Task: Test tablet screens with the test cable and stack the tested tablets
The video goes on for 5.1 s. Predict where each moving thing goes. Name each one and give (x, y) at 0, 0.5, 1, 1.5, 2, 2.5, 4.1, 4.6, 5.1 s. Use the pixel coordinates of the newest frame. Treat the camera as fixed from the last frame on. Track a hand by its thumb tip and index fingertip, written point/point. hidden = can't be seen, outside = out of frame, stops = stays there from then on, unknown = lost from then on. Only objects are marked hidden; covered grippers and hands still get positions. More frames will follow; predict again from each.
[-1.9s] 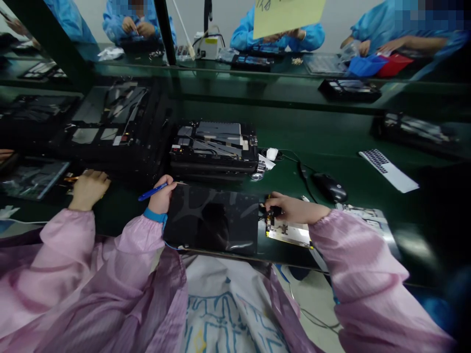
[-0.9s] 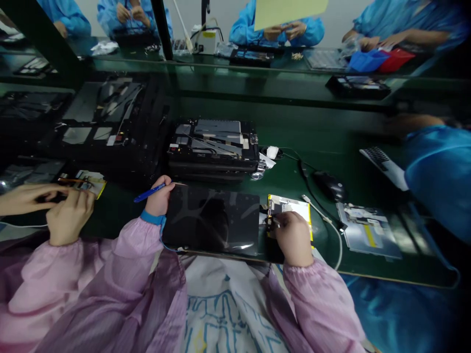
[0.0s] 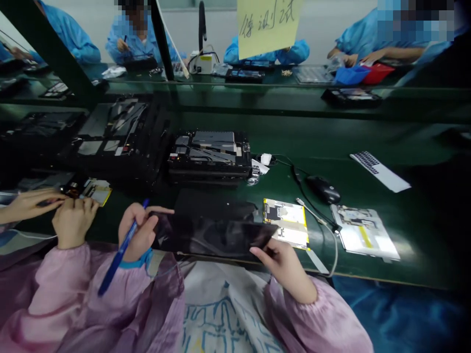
blue ballpoint pen: (124, 247) (157, 254) (170, 243) (201, 220) (219, 230) (224, 234) (159, 215) (197, 208) (201, 214)
black tablet screen assembly: (212, 235) (216, 225) (217, 221) (217, 215) (215, 215) (216, 215) (216, 214) (235, 158) (248, 117)
left hand: (157, 209)/(141, 214) (170, 236)/(160, 245) (185, 226)/(195, 223) (228, 217)/(222, 220) (242, 235)/(239, 238) (237, 240)/(237, 242) (175, 202)/(171, 204) (214, 198)/(212, 204) (218, 202)/(218, 210)
right hand: (255, 247)/(260, 256) (262, 231)/(248, 221) (230, 225)/(223, 207) (233, 223)/(233, 231) (254, 177)/(251, 180) (253, 176)/(253, 181) (245, 245)/(257, 215) unknown

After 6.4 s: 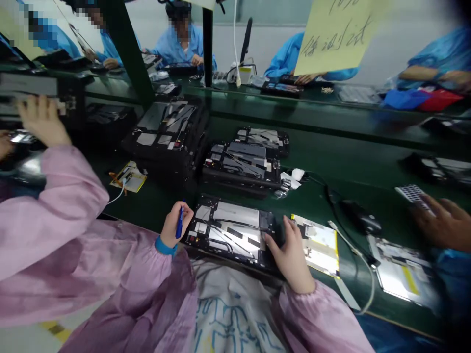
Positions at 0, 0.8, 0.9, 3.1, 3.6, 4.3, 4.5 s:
blue ballpoint pen: (180, 223) (182, 213) (181, 211) hidden hidden hidden hidden
black tablet screen assembly: (234, 232) (232, 229) (233, 228) (249, 232) (248, 221) (275, 238) (275, 238)
left hand: (193, 212)/(189, 211) (201, 208)/(191, 205) (201, 207)/(193, 204) (208, 202)/(203, 184) (218, 194)/(209, 178) (313, 223)/(304, 228) (297, 220)/(290, 224)
right hand: (263, 233)/(279, 216) (263, 237)/(257, 240) (273, 235)/(262, 240) (295, 230)/(282, 225) (325, 233)/(316, 227) (318, 234)/(328, 222) (305, 240)/(307, 225)

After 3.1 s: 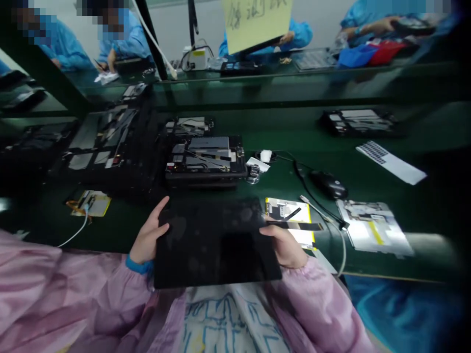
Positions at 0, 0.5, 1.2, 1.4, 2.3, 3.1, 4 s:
black tablet screen assembly: (215, 241) (216, 227) (243, 239) stops
left hand: (169, 219)/(167, 197) (184, 205)/(176, 188) (282, 210)/(276, 216) (268, 209)/(264, 215) (271, 214)/(262, 218) (272, 213)/(264, 217) (278, 220)/(270, 225)
right hand: (259, 226)/(248, 223) (291, 219)/(285, 213) (287, 220)/(294, 206) (278, 227)/(278, 212) (280, 232)/(279, 217) (277, 231)/(271, 218) (284, 233)/(279, 223)

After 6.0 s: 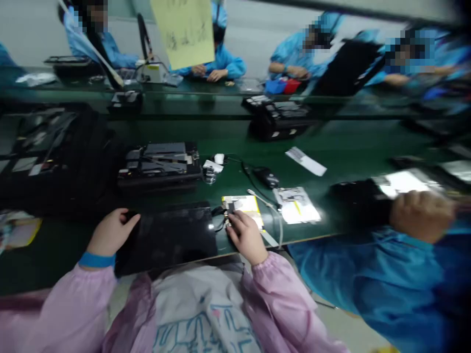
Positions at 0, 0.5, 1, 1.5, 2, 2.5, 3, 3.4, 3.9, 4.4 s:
black tablet screen assembly: (169, 238) (168, 239) (167, 239) (165, 239) (164, 239) (171, 239) (177, 242) (181, 242) (180, 238) (174, 239)
right hand: (229, 227)/(227, 215) (227, 217)/(228, 205) (227, 222)/(224, 212) (233, 212)/(232, 202) (229, 212)/(230, 204) (228, 212)/(232, 203) (210, 230)/(216, 203) (199, 229)/(200, 205) (171, 268)/(158, 258) (166, 258)/(159, 233)

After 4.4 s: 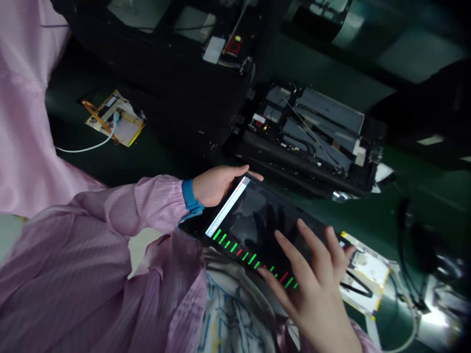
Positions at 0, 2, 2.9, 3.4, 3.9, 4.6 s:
black tablet screen assembly: (271, 238) (286, 237) (280, 235) (284, 239) (285, 244) (285, 236)
left hand: (250, 165)/(262, 180) (248, 163)/(260, 173) (247, 158)/(261, 173) (249, 160)/(261, 176) (253, 185)/(264, 179) (248, 159)/(259, 176)
right hand: (266, 267)/(275, 233) (331, 331)/(343, 322) unknown

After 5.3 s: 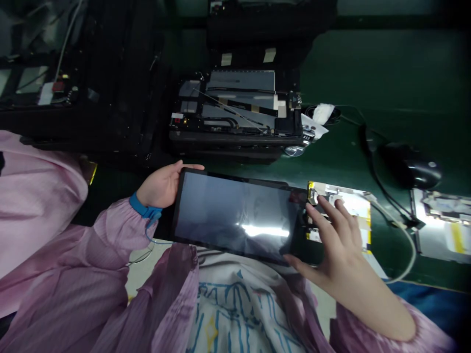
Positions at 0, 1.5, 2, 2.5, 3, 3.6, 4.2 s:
right hand: (288, 247)/(307, 206) (258, 258)/(264, 222) (245, 256)/(235, 237) (246, 254)/(237, 240) (241, 251)/(241, 239) (238, 255)/(224, 238) (337, 223)/(341, 206)

